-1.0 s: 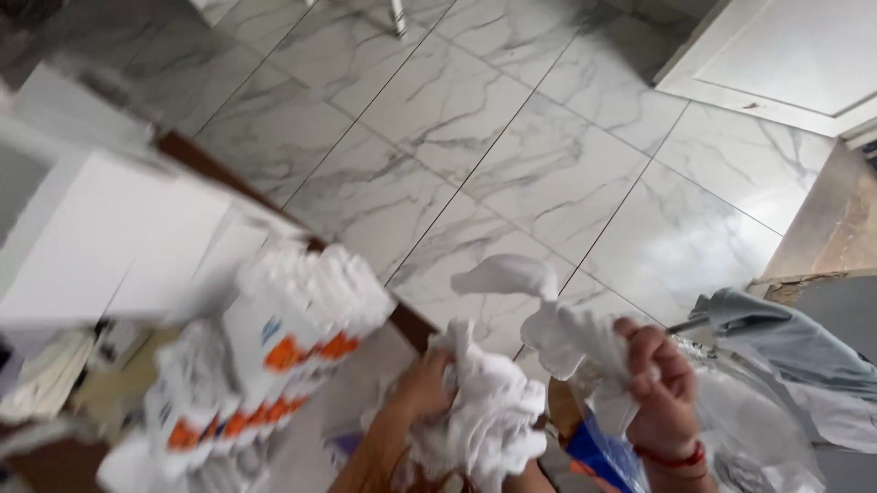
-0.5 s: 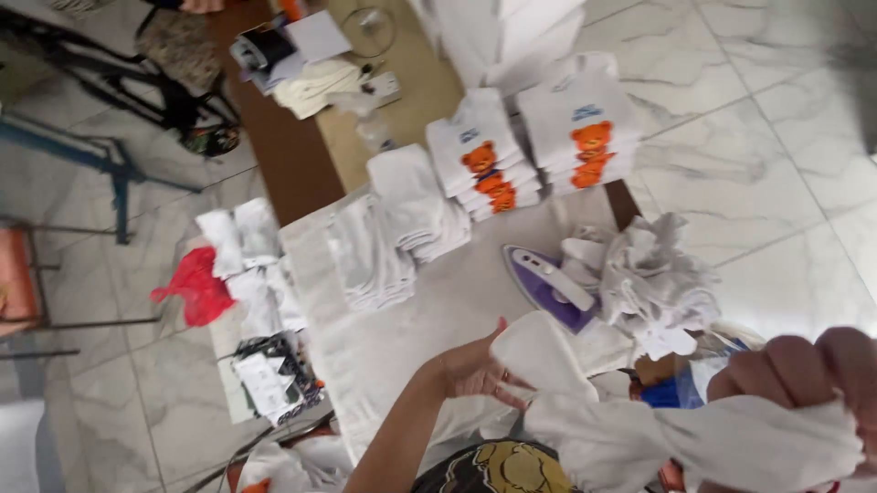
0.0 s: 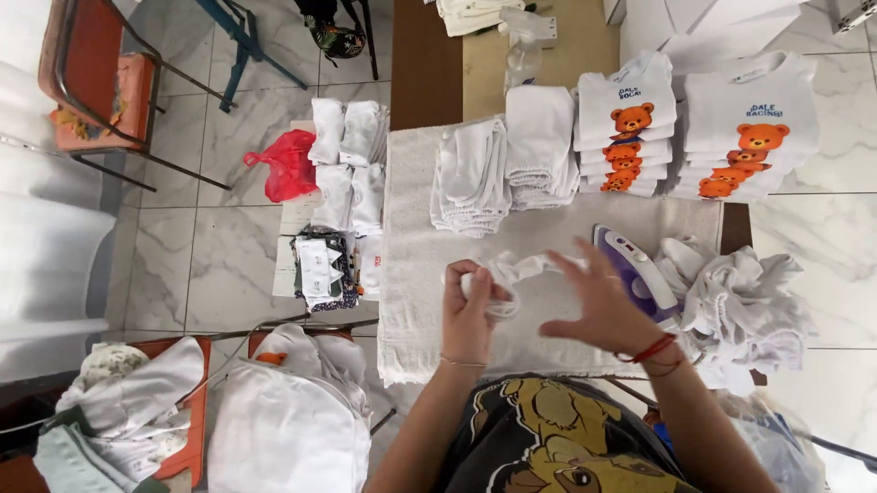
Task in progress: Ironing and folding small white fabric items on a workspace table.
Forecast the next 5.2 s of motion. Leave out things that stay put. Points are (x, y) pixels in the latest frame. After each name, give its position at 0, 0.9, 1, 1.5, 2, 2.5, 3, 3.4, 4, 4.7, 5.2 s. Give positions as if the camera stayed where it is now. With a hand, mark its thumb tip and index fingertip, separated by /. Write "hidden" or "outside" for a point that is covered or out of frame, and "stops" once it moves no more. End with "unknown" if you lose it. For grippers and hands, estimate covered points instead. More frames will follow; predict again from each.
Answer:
small white baby pants: (504, 278) (560, 301) (551, 303) (517, 299) (534, 307) (584, 320) outside outside hidden hidden hidden
left hand: (485, 275)/(482, 274) (473, 331)/(455, 290) (467, 324)/(446, 290) (524, 301)/(502, 259) (535, 335)/(533, 305) (582, 371)/(594, 344) (633, 398)/(638, 390) (588, 404)/(595, 399) (590, 407)/(605, 394) (765, 306)/(768, 302) (774, 279)/(761, 283)
right hand: (536, 322)/(551, 260) (664, 310)/(668, 287) (669, 312)/(671, 290) (512, 328)/(520, 312) (558, 305)/(555, 295) (572, 364)/(595, 330) outside outside outside (792, 328)/(812, 311) (808, 304)/(795, 312)

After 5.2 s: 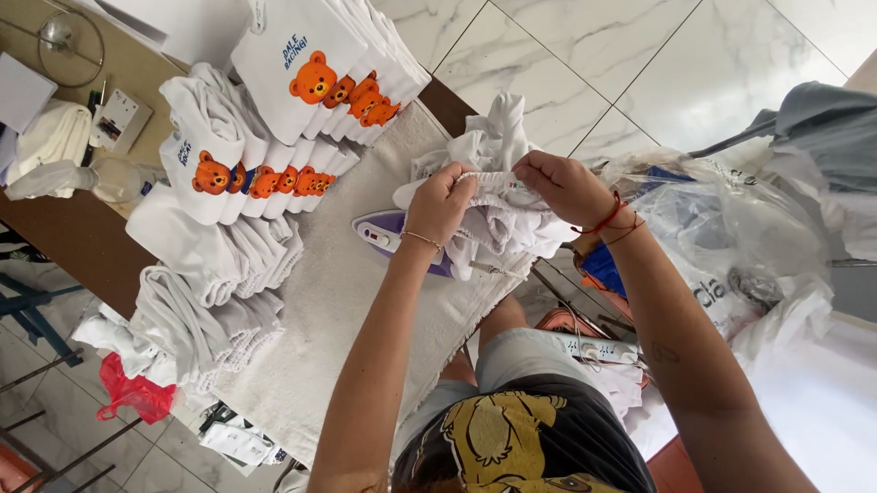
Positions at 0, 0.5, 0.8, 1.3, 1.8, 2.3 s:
small white baby pants: (497, 194) (507, 188) (534, 118) (532, 180) (528, 173) (549, 162)
left hand: (475, 182)/(478, 185) (483, 166)/(477, 163) (519, 225)/(489, 208) (523, 186)/(509, 165) (506, 176)/(500, 160) (528, 169)/(537, 155)
right hand: (520, 173)/(522, 183) (510, 195)/(515, 173) (579, 100)/(574, 91) (535, 201)/(538, 185) (537, 198)/(536, 181) (539, 197)/(536, 170)

